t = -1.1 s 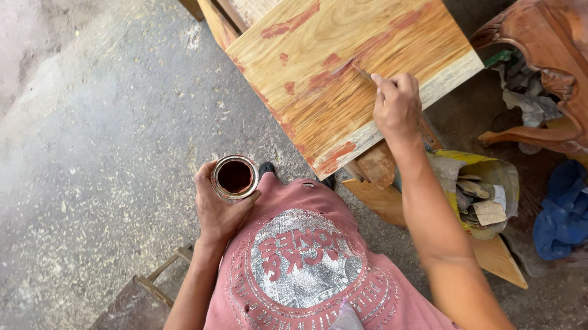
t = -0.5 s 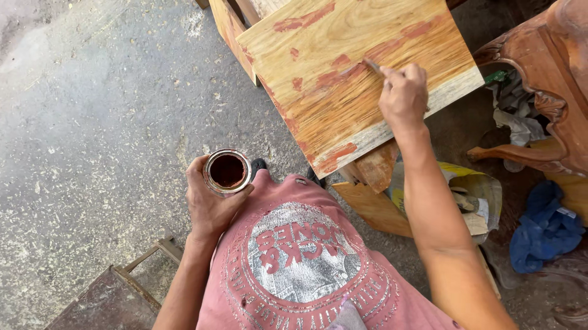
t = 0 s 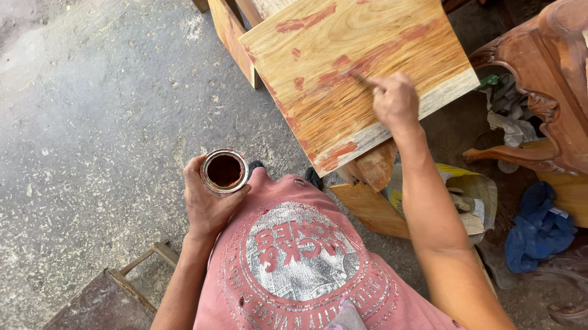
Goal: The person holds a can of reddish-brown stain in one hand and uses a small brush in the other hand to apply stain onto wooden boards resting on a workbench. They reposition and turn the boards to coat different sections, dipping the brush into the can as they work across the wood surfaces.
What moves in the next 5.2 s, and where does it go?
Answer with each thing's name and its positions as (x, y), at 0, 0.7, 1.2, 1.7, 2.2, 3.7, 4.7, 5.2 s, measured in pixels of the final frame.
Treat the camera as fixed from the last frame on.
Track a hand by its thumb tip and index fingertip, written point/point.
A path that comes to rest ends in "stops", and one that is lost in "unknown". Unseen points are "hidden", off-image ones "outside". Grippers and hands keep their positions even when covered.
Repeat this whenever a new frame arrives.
small open metal can of reddish-brown stain: (224, 171) (229, 138) (213, 67) (207, 51) (204, 47) (233, 59) (229, 54) (223, 55)
small thin knife-like stain applicator: (365, 80) (374, 85) (374, 97) (391, 110) (367, 112) (317, 147) (302, 150) (338, 142)
left hand: (248, 187)/(203, 157) (250, 159)/(212, 122) (222, 94)/(203, 40) (218, 78)/(197, 26) (216, 74)/(194, 24) (236, 89)/(231, 29) (234, 85)/(225, 25) (230, 86)/(215, 28)
right hand: (377, 88)/(372, 79) (380, 98)/(378, 86) (373, 111)/(377, 103) (389, 125)/(392, 110) (377, 124)/(375, 116) (320, 169)/(320, 153) (315, 163)/(312, 151) (336, 160)/(336, 148)

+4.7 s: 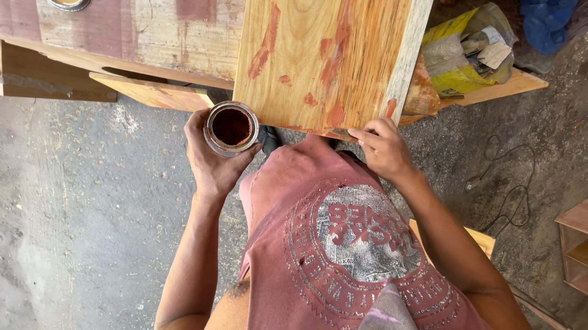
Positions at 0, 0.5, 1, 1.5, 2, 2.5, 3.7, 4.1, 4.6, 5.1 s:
small open metal can of reddish-brown stain: (231, 127) (229, 134) (291, 162) (361, 157) (349, 175) (325, 209) (355, 207) (350, 203) (355, 192) (358, 188)
small thin knife-like stain applicator: (344, 133) (365, 100) (376, 115) (392, 146) (366, 169) (428, 80) (380, 82) (391, 70) (385, 92) (376, 93)
left hand: (258, 145)/(205, 110) (258, 149)/(202, 121) (318, 160)/(262, 160) (381, 159)/(345, 152) (364, 178)/(330, 171) (343, 199)/(300, 207) (372, 199)/(335, 208) (369, 195)/(328, 202) (373, 185)/(333, 189) (374, 182)/(336, 186)
right hand: (364, 133)/(352, 126) (379, 115)/(369, 106) (382, 115)/(373, 114) (422, 133)/(406, 123) (389, 157)/(380, 155) (443, 81)/(434, 73) (395, 88)/(385, 82) (401, 74)/(392, 69) (398, 97)/(387, 93) (397, 88)/(388, 85)

